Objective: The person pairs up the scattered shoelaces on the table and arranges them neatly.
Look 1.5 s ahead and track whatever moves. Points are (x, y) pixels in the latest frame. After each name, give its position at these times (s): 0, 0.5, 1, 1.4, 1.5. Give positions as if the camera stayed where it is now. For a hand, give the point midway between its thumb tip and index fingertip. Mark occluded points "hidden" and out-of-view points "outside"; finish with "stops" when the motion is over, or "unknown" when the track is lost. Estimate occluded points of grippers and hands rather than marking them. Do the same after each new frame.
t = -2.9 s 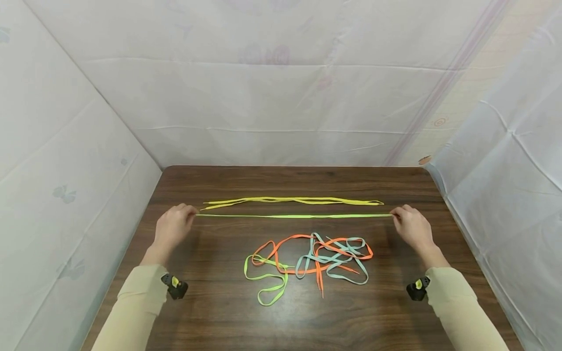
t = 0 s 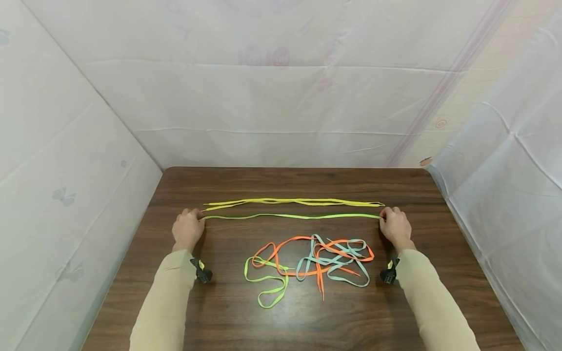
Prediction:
left hand: (194, 219) (188, 225) (195, 233) (209, 241) (213, 244)
right hand: (376, 219) (378, 219) (368, 221) (353, 226) (348, 227)

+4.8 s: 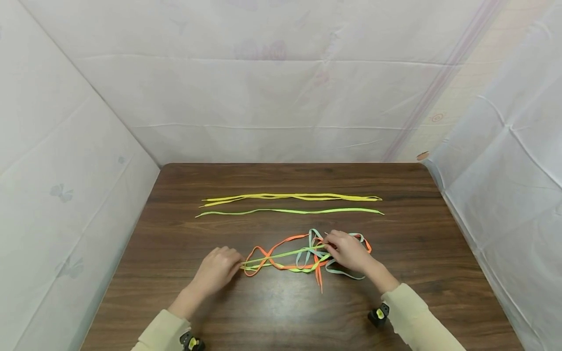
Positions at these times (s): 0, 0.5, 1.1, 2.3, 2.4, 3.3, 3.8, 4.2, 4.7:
neon green shoelace: (288, 253) (288, 248) (288, 244) (289, 240) (289, 238) (288, 227) (288, 220) (288, 217) (289, 214)
left hand: (235, 265) (219, 256) (206, 253) (186, 245) (184, 244) (179, 232) (179, 223) (181, 221) (183, 217)
right hand: (317, 248) (330, 244) (347, 240) (377, 235) (379, 235) (383, 224) (380, 217) (378, 213) (379, 212)

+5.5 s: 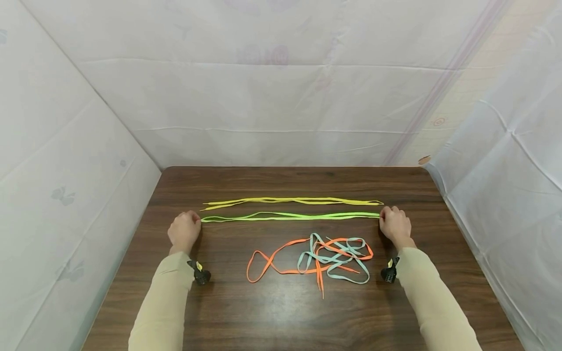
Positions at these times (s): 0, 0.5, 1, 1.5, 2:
left hand: (189, 222) (187, 222) (195, 223) (220, 225) (253, 230)
right hand: (377, 218) (378, 218) (376, 218) (366, 223) (346, 231)

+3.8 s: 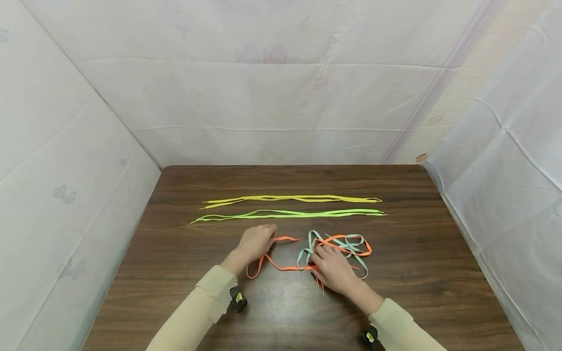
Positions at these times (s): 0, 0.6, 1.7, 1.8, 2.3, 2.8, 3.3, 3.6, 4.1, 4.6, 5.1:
orange shoelace: (280, 268) (277, 267) (269, 255) (271, 256) (276, 249) (280, 244) (282, 241) (285, 238) (288, 235) (290, 232) (290, 229)
left hand: (266, 241) (249, 241) (212, 239) (209, 240) (196, 241) (191, 240) (187, 240) (187, 240) (187, 238) (188, 237) (186, 230)
right hand: (304, 268) (305, 266) (314, 254) (317, 252) (337, 248) (347, 246) (359, 240) (366, 237) (377, 232) (381, 228) (378, 225)

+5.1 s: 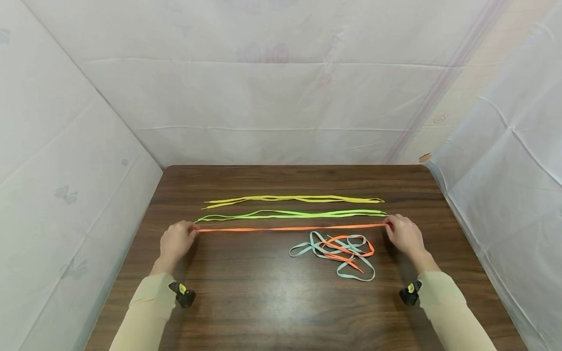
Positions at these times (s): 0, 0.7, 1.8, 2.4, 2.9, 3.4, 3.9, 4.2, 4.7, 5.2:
left hand: (188, 230) (190, 232) (190, 235) (190, 234) (194, 234) (216, 234) (244, 236) (259, 236) (284, 236) (305, 241)
right hand: (380, 226) (379, 226) (383, 229) (382, 230) (378, 231) (366, 244) (363, 253) (364, 255) (363, 251) (362, 248)

